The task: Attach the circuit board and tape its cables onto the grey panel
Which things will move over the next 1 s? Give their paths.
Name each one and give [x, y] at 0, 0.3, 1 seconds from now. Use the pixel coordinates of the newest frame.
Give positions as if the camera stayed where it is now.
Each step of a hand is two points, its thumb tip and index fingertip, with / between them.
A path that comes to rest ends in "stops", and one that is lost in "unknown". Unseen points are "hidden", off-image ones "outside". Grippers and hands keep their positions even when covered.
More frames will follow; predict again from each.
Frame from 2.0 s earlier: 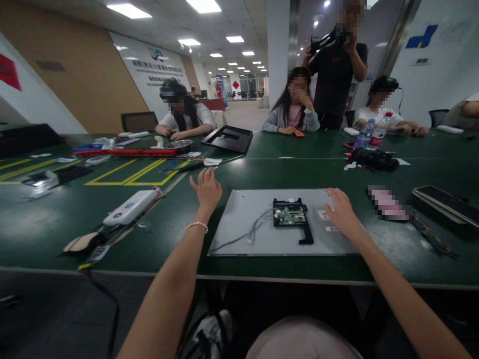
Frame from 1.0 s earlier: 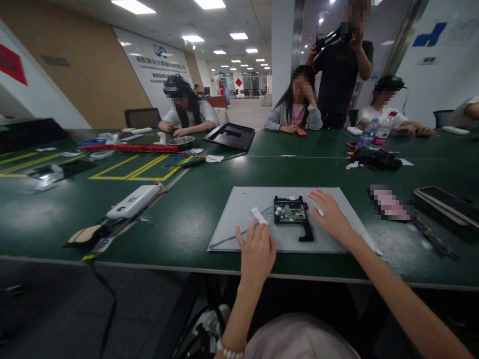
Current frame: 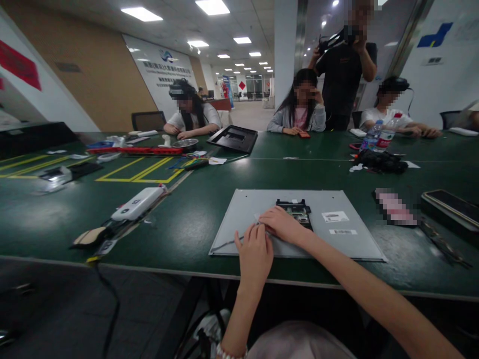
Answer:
right hand: [265, 227]/[260, 225] [266, 225]/[258, 218] [270, 248]/[265, 233]

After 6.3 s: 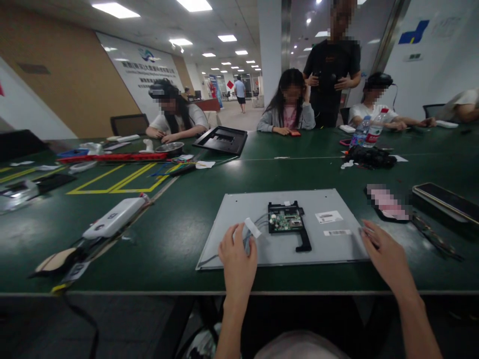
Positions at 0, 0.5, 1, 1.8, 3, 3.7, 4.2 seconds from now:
grey metal panel: [282, 226] [282, 226] [283, 226] [277, 226] [242, 226] [214, 224] [205, 224]
circuit board in black bracket with cables: [285, 219] [285, 219] [285, 219] [280, 219] [242, 218] [215, 218] [205, 218]
long white tape strip: [252, 227] [252, 227] [252, 227] [247, 227] [211, 232] [183, 230] [172, 229]
small white tape piece: [287, 203] [287, 203] [287, 203] [282, 203] [249, 204] [225, 202] [216, 202]
right hand: [364, 235]/[363, 223] [362, 237]/[361, 224] [362, 237]/[361, 225] [352, 242]/[352, 227] [293, 262]/[292, 239] [267, 262]/[262, 242] [259, 261]/[252, 241]

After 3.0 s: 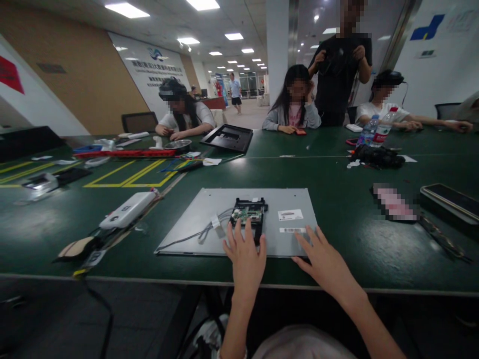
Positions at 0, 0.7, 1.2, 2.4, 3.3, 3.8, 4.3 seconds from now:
grey metal panel: [248, 220] [221, 218] [213, 217] [209, 218] stops
circuit board in black bracket with cables: [249, 213] [222, 212] [213, 211] [207, 203] [198, 198] [194, 198] [194, 198]
long white tape strip: [218, 225] [192, 223] [182, 221] [178, 214] [167, 206] hidden hidden
small white tape piece: [255, 199] [232, 197] [223, 197] hidden hidden hidden hidden
left hand: [260, 237]/[250, 221] [261, 238]/[251, 223] [256, 238]/[251, 223] [218, 218]/[216, 203] [196, 201]/[189, 195] [167, 191]/[169, 191] [196, 182]/[200, 182]
right hand: [297, 257]/[296, 235] [272, 256]/[267, 236] [264, 255]/[258, 235] [259, 256]/[253, 238] stops

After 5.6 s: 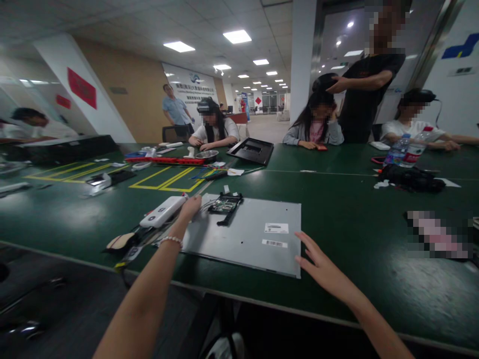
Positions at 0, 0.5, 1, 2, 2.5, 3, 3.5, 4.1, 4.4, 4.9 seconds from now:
grey metal panel: [239, 231] [257, 236] [275, 239] [301, 249] [324, 246] stops
circuit board in black bracket with cables: [225, 205] [235, 210] [248, 212] [272, 218] [281, 216] [281, 216] [281, 216] [300, 221] [317, 229] [324, 234]
small white tape piece: [235, 193] [235, 193] [235, 193] [235, 193] hidden hidden hidden [295, 203] [309, 209] [316, 210]
left hand: [201, 196]/[201, 201] [201, 198]/[203, 202] [212, 201]/[214, 205] [240, 211]/[241, 210] [238, 196]/[238, 192] [240, 190]/[241, 193] [282, 201]/[285, 202] [292, 203]/[294, 203] [306, 207]/[309, 208] [314, 209]/[318, 211]
right hand: [299, 258]/[296, 235] [325, 230]/[322, 220] [349, 229]/[345, 219] [380, 249]/[378, 234] [362, 274]/[356, 250] [369, 274]/[362, 250] [377, 276]/[368, 252] [388, 272]/[378, 250] [366, 257]/[361, 227] [333, 247]/[327, 208]

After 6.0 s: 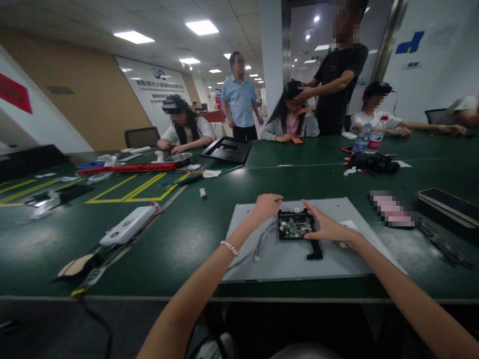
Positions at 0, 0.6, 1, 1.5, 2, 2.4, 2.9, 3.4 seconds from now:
long white tape strip: [203, 192] [202, 193] [218, 201] [249, 215] [259, 234] [265, 240] [258, 232] [255, 236]
left hand: [279, 202]/[283, 200] [204, 201]/[204, 192] [206, 193]/[207, 194] [245, 222]/[250, 218] [266, 244]/[271, 243] [260, 244]/[261, 236] [262, 246]/[267, 235] [261, 247]/[267, 240]

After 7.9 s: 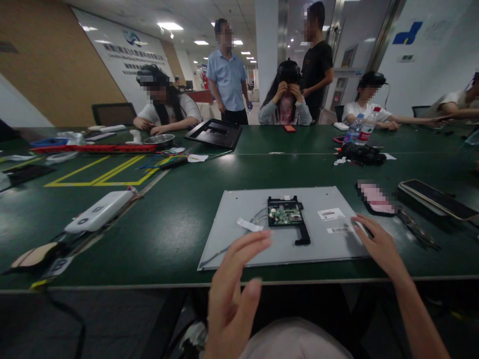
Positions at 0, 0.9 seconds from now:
left hand: [258, 264]/[256, 236] [232, 242]/[218, 228]
right hand: [357, 229]/[353, 220] [340, 229]/[338, 219]

